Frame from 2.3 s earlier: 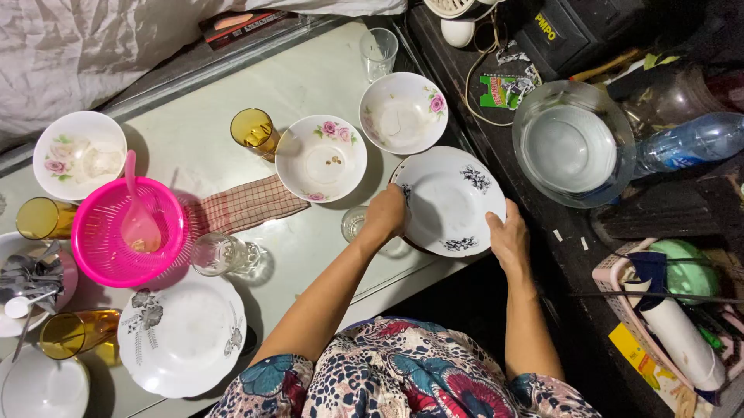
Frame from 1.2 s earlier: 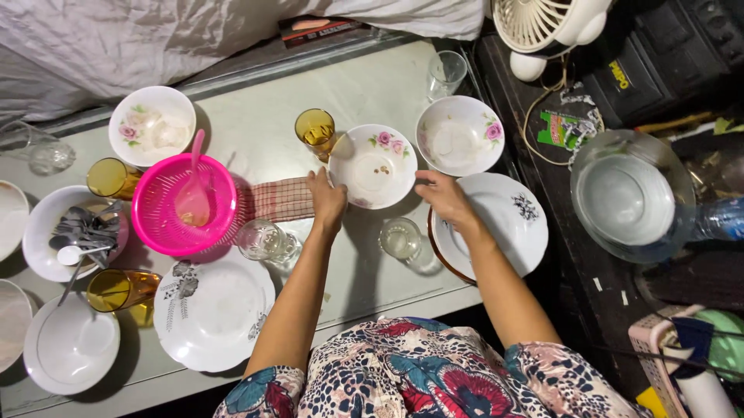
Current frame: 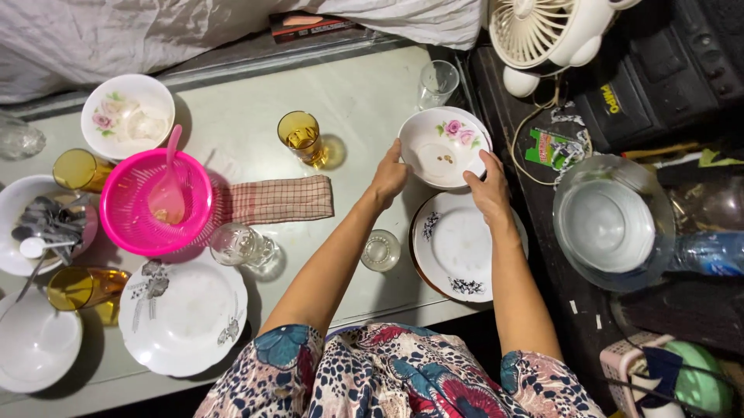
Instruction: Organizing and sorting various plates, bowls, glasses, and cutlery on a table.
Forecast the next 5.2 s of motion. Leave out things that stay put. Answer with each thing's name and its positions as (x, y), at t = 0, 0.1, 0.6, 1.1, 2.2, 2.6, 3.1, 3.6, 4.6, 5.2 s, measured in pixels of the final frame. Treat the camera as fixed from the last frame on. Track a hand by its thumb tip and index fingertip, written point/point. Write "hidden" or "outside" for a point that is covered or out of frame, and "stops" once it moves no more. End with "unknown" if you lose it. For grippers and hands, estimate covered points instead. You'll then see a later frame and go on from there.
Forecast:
white bowl with pink roses and crumbs: (444, 147) (447, 148) (453, 129) stops
clear ribbed glass: (380, 250) (380, 250) (380, 250) (372, 248) (394, 97) (405, 87) stops
amber glass: (301, 136) (301, 136) (301, 136) (301, 136) (301, 136) (301, 136) (301, 136) (322, 123) (412, 8) (431, 14)
left hand: (409, 169)/(397, 139) (413, 171)/(401, 139) (366, 206)/(361, 191) (355, 228)/(369, 228) (380, 87)/(377, 79) (391, 76)/(385, 72) (313, 95)/(305, 77) (298, 119)/(307, 114) outside outside/(415, 1)
right hand: (466, 175)/(480, 152) (465, 174)/(480, 151) (411, 229)/(411, 209) (389, 242)/(388, 224) (402, 102)/(410, 81) (409, 96)/(420, 77) (374, 126)/(380, 99) (331, 138)/(342, 114) (432, 7)/outside (456, 2)/(449, 2)

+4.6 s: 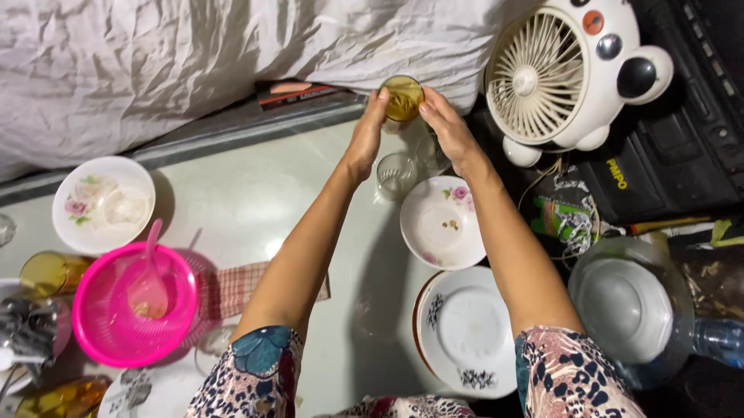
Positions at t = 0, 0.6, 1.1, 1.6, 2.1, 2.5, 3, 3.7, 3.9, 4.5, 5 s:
clear ribbed glass: (396, 174) (396, 174) (396, 174) (396, 174) (388, 124) (395, 109) (385, 123) stops
amber glass: (401, 99) (423, 96) (430, 102) stops
tall clear glass: (428, 149) (428, 149) (437, 138) (444, 139) stops
clear glass mug: (216, 347) (216, 347) (216, 347) (216, 347) (216, 347) (216, 347) (216, 347) (240, 346) (266, 334) (355, 273) (377, 186)
left hand: (380, 93)/(373, 89) (412, 81)/(405, 85) (433, 101)/(423, 129) (389, 129)/(387, 141) (372, 109)/(367, 115) (379, 101)/(371, 104) (274, 186)/(288, 170) (163, 368)/(193, 337) (205, 350)/(234, 331) (331, 307)/(325, 264) (374, 210)/(360, 167)
right hand: (423, 106)/(422, 88) (449, 92)/(441, 87) (458, 134)/(454, 119) (445, 159)/(440, 146) (401, 126)/(406, 105) (409, 122)/(417, 95) (367, 188)/(370, 161) (240, 342)/(236, 328) (262, 335)/(249, 325) (373, 266)/(371, 247) (394, 186)/(394, 165)

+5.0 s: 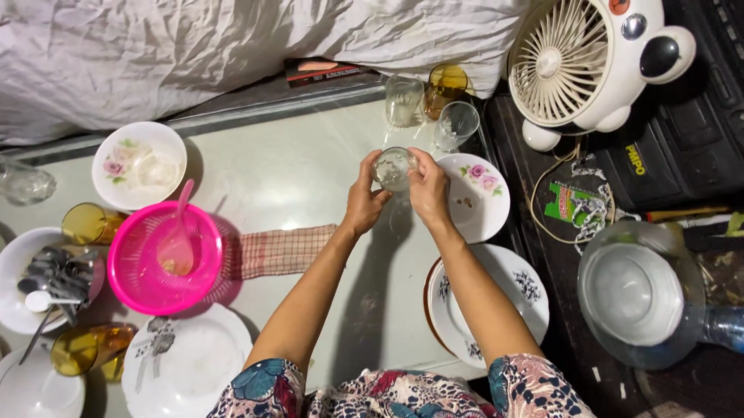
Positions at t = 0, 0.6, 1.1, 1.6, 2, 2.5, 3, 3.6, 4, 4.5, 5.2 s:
clear glass mug: (394, 170) (413, 141) (422, 148) stops
amber glass: (93, 225) (93, 225) (93, 225) (93, 225) (93, 225) (126, 236) (144, 288) (320, 257) (357, 218) (370, 147) (382, 138)
left hand: (391, 193)/(379, 150) (411, 165)/(387, 133) (351, 198)/(327, 165) (104, 292)/(69, 274) outside/(21, 274) (2, 305)/(42, 273) (70, 287)/(110, 257) (297, 292)/(288, 246) (362, 249)/(342, 206) (373, 170)/(353, 136) (373, 157)/(349, 126)
right hand: (411, 169)/(411, 149) (430, 139)/(429, 116) (394, 183)/(393, 154) (241, 261)/(232, 236) (127, 257)/(127, 240) (115, 235)/(109, 219) (92, 291)/(53, 276) (337, 245)/(333, 237) (379, 223)/(376, 206) (388, 157)/(395, 139) (401, 161)/(406, 145)

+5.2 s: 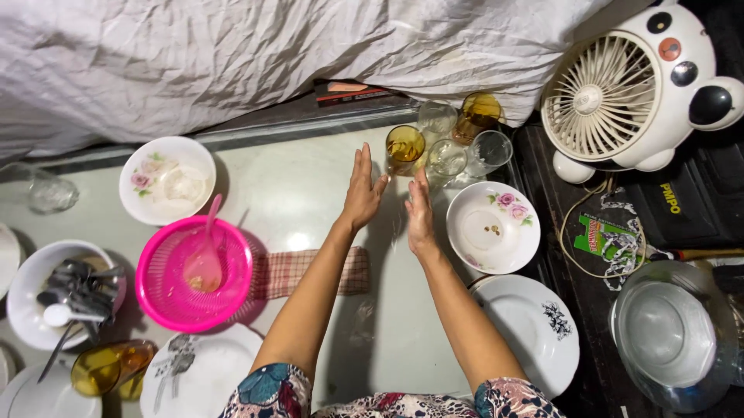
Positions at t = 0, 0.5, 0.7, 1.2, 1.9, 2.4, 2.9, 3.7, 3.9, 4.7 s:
dark amber glass: (110, 367) (110, 367) (110, 367) (110, 367) (107, 404) (225, 356) (329, 333) (400, 217) (405, 207) (393, 193)
left hand: (386, 177)/(364, 143) (252, 255)/(221, 223) (153, 297)/(121, 270) outside/(3, 373) (51, 405)/(89, 368) (187, 379)/(203, 339) (328, 364)/(305, 311) (384, 226)/(376, 204) (388, 215)/(382, 195) (332, 245)/(319, 212)
right hand: (416, 184)/(422, 166) (318, 242)/(319, 211) (249, 269)/(250, 234) (118, 356)/(120, 340) (108, 393)/(76, 375) (252, 359)/(265, 317) (345, 337)/(343, 300) (414, 226)/(414, 205) (415, 226)/(416, 199) (379, 250)/(391, 216)

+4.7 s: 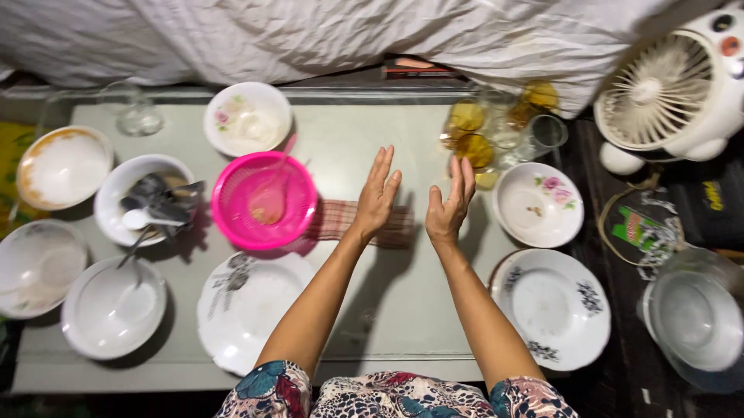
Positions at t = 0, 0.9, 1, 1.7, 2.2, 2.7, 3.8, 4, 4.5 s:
clear glass mug: (131, 110) (131, 110) (131, 110) (138, 115) (163, 180) (309, 234) (393, 181) (392, 166) (409, 151)
left hand: (399, 174)/(390, 147) (51, 156)/(63, 140) (47, 153)/(64, 139) (47, 165)/(76, 148) (118, 188)/(135, 168) (298, 270)/(301, 208) (385, 202)/(371, 171) (378, 164)/(372, 153) (389, 138)/(391, 143)
right hand: (436, 187)/(454, 157) (156, 147)/(147, 117) (148, 146)/(134, 111) (134, 127)/(141, 121) (172, 190)/(176, 158) (317, 244)/(353, 190) (423, 182)/(415, 169) (423, 174)/(415, 164) (429, 175)/(427, 163)

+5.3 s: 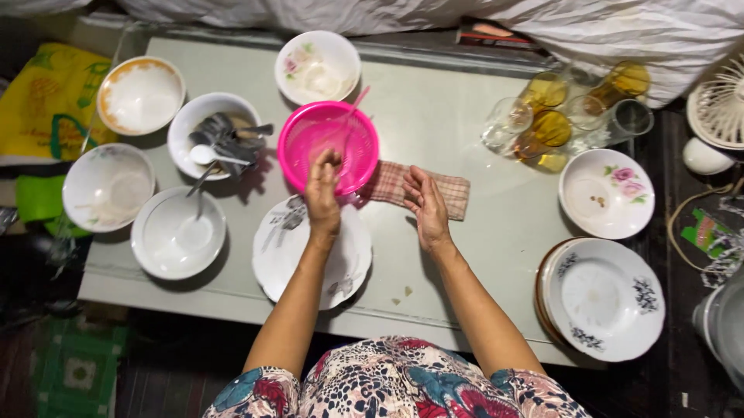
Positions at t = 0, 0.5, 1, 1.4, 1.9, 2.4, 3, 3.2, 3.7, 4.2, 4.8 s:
white scalloped plate with grey flowers: (312, 252) (341, 249) (394, 266) (432, 279) (542, 295) (602, 309) (598, 303) (607, 291) stops
left hand: (329, 166)/(332, 147) (284, 227)/(279, 217) (345, 238)/(347, 229) (384, 242)/(386, 231) (481, 240)/(478, 230) (568, 255)/(549, 245) (548, 248)/(531, 235) (516, 238)/(509, 219) (353, 218)/(344, 200) (215, 246)/(186, 241) (152, 218)/(147, 222)
right hand: (429, 179)/(413, 169) (389, 243)/(392, 223) (443, 269)/(448, 244) (477, 285)/(487, 263) (595, 320)/(610, 302) (652, 343)/(663, 330) (626, 325)/(655, 317) (586, 304)/(630, 293) (442, 240)/(460, 212) (341, 250)/(344, 221) (261, 248)/(253, 222)

